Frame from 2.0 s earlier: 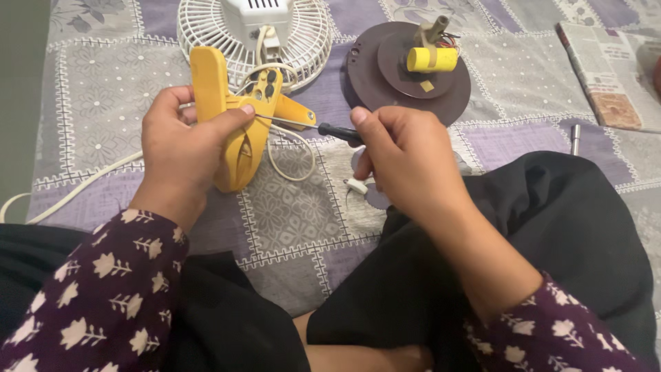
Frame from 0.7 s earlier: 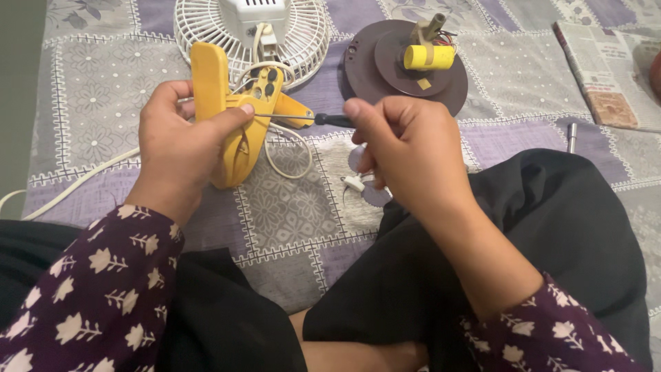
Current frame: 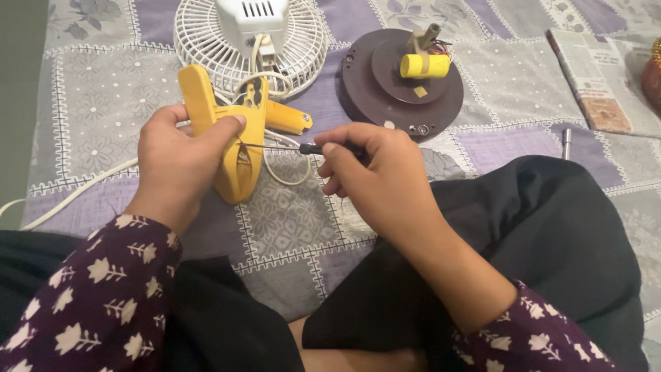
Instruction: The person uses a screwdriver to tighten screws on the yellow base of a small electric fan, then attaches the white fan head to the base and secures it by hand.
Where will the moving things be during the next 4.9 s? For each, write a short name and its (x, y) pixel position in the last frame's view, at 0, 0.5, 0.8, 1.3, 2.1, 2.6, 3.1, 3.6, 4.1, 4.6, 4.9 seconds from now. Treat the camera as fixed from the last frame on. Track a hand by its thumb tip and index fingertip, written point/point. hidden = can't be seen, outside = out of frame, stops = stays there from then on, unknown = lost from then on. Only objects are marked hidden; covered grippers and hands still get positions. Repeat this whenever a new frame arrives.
black-handled screwdriver: (306, 149) (311, 136) (308, 140) (312, 141) (324, 140) (321, 148) (325, 138) (329, 132) (323, 127) (327, 126) (328, 129)
left hand: (235, 120)/(214, 115) (230, 126)/(234, 129) (226, 127)/(233, 129) (227, 126)/(233, 126) (245, 125)/(237, 101) stops
right hand: (328, 149)/(318, 145) (323, 144)/(313, 130) (315, 148)/(308, 131) (319, 149)/(312, 134) (334, 149)/(335, 134) (328, 148)/(335, 123) (339, 130)/(354, 113) (351, 107)/(343, 106) (345, 129)/(355, 101) (351, 134)/(353, 97) (343, 124)/(354, 93)

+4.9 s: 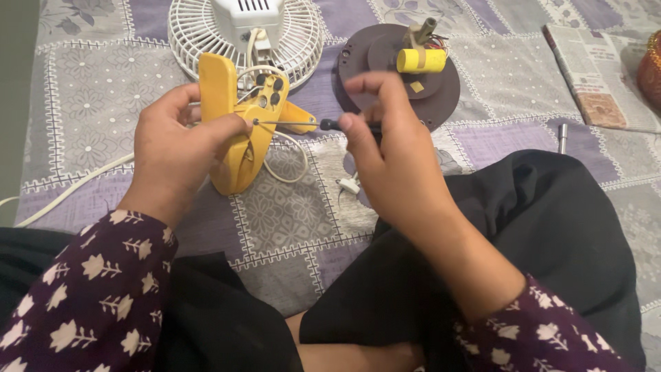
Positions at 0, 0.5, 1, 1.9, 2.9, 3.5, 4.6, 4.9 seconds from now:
right hand: (341, 119)/(351, 88) (336, 127)/(344, 96) (329, 133)/(338, 105) (335, 133)/(345, 104) (338, 121)/(344, 108) (345, 124)/(353, 96) (340, 126)/(351, 97) (335, 126)/(355, 100)

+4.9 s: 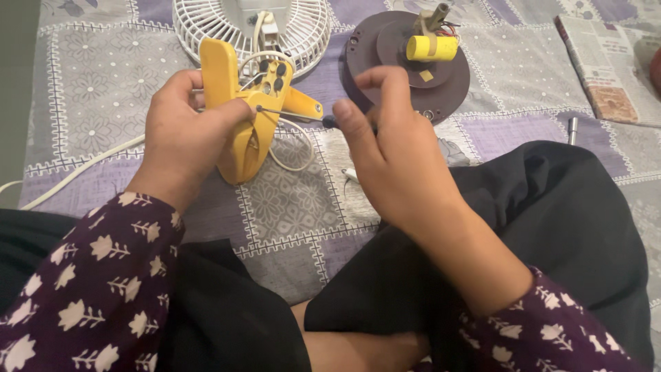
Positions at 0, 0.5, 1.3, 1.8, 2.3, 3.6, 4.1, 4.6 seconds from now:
right hand: (342, 111)/(364, 84) (346, 114)/(366, 97) (346, 108)/(357, 82) (357, 108)/(366, 99) (348, 111)/(357, 108) (351, 119)/(353, 97) (356, 101)/(349, 116) (331, 133)/(344, 103)

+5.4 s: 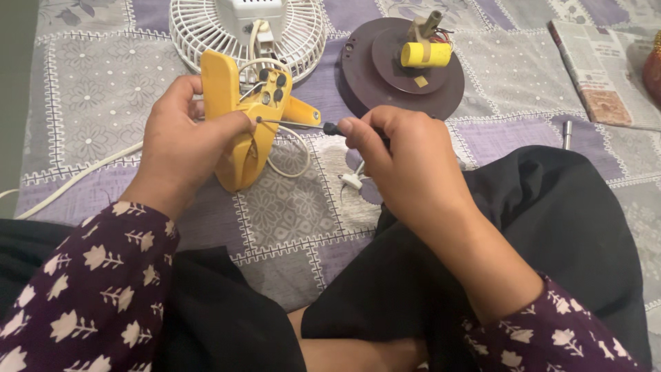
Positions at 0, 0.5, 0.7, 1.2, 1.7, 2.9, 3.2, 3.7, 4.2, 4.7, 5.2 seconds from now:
yellow clip-on fan base: (242, 120) (243, 125) (245, 127) (244, 135) (247, 133) (238, 119) (240, 119) (244, 117) (245, 116) (248, 116) (240, 119)
black-handled screwdriver: (328, 128) (326, 124) (323, 134) (321, 127) (325, 128) (319, 154) (317, 164) (319, 160) (322, 157) (319, 168) (324, 147)
left hand: (245, 119)/(227, 90) (243, 118)/(246, 120) (242, 122)/(245, 121) (239, 128)/(241, 119) (243, 129)/(245, 125) (243, 123)/(234, 95) (243, 123)/(237, 97) (250, 129)/(241, 99) (249, 128)/(242, 98) (252, 130)/(243, 97) (247, 130)/(237, 98)
right hand: (347, 129)/(359, 149) (340, 130)/(360, 122) (341, 121)/(360, 142) (338, 137)/(355, 120) (341, 145)/(363, 115) (337, 145)/(351, 186) (318, 182)/(339, 161) (322, 162)/(330, 179) (315, 164)/(331, 151) (324, 154)/(313, 177) (317, 160)/(331, 149)

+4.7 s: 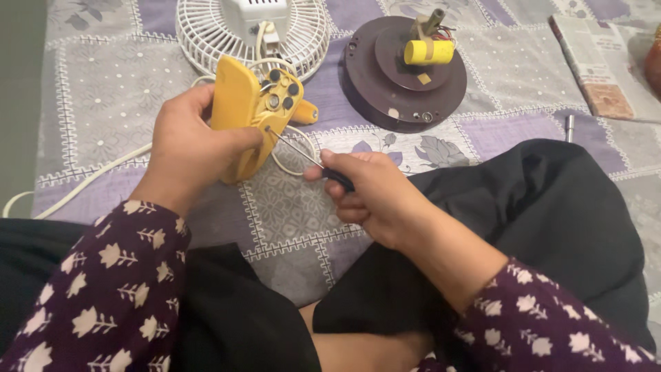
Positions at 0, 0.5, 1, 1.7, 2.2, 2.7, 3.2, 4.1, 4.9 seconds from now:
yellow clip-on fan base: (252, 120) (244, 123) (241, 117) (231, 122) (236, 119) (229, 120) (231, 119) (228, 119) (234, 117)
black-handled screwdriver: (322, 169) (327, 149) (320, 164) (318, 141) (314, 166) (314, 146) (315, 144) (315, 140) (310, 161)
left hand: (256, 133)/(246, 101) (251, 133)/(241, 102) (249, 131)/(231, 97) (241, 126)/(235, 111) (244, 131)/(229, 98) (236, 123)/(229, 102) (239, 127)/(229, 102) (235, 127)/(228, 108) (243, 123)/(229, 97)
right hand: (327, 155)/(316, 179) (320, 162)/(334, 150) (321, 152)/(315, 181) (316, 152)/(325, 138) (319, 160)/(312, 180) (319, 160)/(328, 143) (321, 155)/(330, 153) (319, 156)/(324, 139) (313, 167)/(316, 167)

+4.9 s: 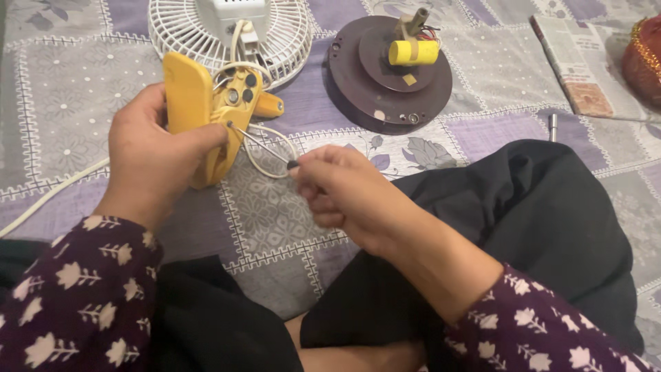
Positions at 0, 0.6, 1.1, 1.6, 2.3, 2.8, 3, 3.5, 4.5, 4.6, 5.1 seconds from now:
black-handled screwdriver: (291, 164) (289, 149) (289, 164) (285, 146) (286, 160) (282, 150) (280, 155) (293, 163) (278, 150) (277, 150) (287, 154)
right hand: (294, 170)/(298, 170) (293, 163)/(301, 157) (297, 164)/(297, 170) (287, 163)/(292, 144) (292, 157)/(281, 175) (298, 167)/(294, 154) (279, 170)/(295, 169) (297, 152)/(283, 172) (280, 161)/(284, 162) (275, 155)/(276, 161) (291, 151)/(284, 169)

